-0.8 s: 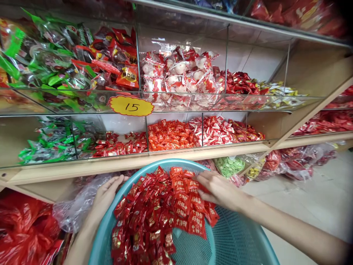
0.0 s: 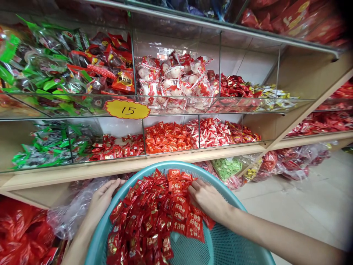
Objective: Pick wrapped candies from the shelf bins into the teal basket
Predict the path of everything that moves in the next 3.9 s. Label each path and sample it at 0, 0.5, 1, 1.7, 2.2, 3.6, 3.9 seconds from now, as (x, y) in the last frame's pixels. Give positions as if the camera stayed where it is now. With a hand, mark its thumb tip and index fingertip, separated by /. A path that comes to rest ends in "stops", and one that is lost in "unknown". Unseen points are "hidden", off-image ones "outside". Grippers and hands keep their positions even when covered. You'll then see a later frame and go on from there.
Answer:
red wrapped candy: hidden hidden hidden (161, 142) (190, 174) (196, 206) (195, 205)
right hand: (195, 191)/(194, 194) (177, 167)/(181, 168) (162, 150)/(159, 149) (159, 148)/(157, 144) (195, 178)/(193, 173) (203, 214)/(199, 219) (202, 212)/(199, 216)

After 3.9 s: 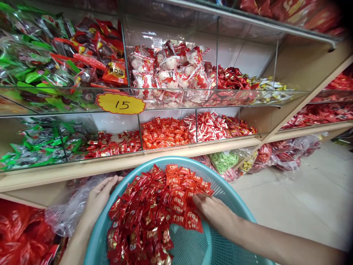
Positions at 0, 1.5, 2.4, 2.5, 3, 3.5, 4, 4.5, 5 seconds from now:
red wrapped candy: hidden hidden (203, 192) (209, 206) (208, 221) (206, 222) (205, 218) hidden hidden
right hand: (200, 204)/(197, 208) (168, 144)/(169, 139) (206, 187)/(211, 190) (217, 213)/(219, 216) (212, 221)/(215, 227) (213, 227)/(213, 232) (215, 233)/(212, 235) (168, 140)/(164, 139) (151, 136)/(150, 138)

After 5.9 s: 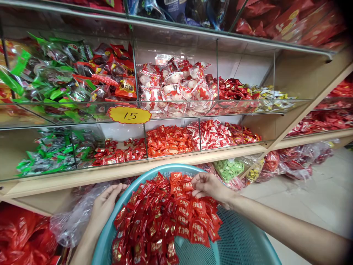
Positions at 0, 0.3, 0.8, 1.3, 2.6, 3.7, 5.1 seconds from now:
right hand: (192, 186)/(194, 183) (190, 187)/(190, 186) (175, 144)/(170, 143) (162, 152)/(167, 144) (196, 177)/(194, 174) (157, 151)/(148, 149) (209, 184)/(203, 188)

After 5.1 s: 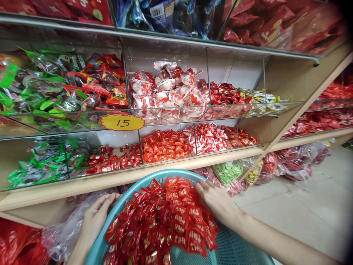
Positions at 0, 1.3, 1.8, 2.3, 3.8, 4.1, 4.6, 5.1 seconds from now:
red wrapped candy: hidden hidden (151, 158) (181, 169) hidden hidden hidden hidden
red wrapped candy: hidden hidden hidden hidden hidden (167, 149) (195, 189) (205, 216)
right hand: (206, 190)/(201, 194) (152, 160)/(153, 163) (155, 160)/(151, 158) (182, 172)/(178, 165) (166, 161)/(162, 155) (170, 158)/(171, 153) (200, 196)/(207, 196) (209, 221)/(212, 220)

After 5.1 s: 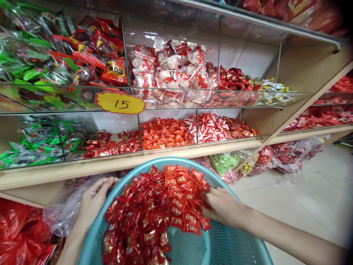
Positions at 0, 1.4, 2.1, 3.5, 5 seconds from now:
red wrapped candy: hidden hidden (168, 136) (166, 172) hidden
right hand: (204, 205)/(208, 205) (165, 142)/(164, 139) (168, 139)/(168, 137) (176, 177)/(169, 178) (174, 147)/(169, 143)

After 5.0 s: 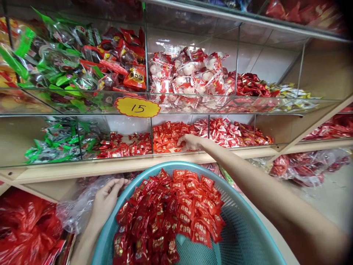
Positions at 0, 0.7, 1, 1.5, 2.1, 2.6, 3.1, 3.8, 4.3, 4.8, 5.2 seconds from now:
red wrapped candy: hidden hidden (178, 139) (211, 196) (208, 200) (206, 198) hidden hidden hidden hidden hidden
red wrapped candy: hidden hidden hidden hidden hidden hidden hidden hidden (185, 138) (192, 206) (187, 209)
right hand: (184, 151)/(179, 147) (182, 151)/(178, 150) (180, 140)/(179, 138) (217, 199)/(220, 203) (213, 201)/(214, 201) (211, 201)/(209, 193) (191, 143)/(190, 143) (188, 151)/(185, 151) (186, 141)/(183, 140) (198, 214)/(191, 203) (196, 216)/(188, 209)

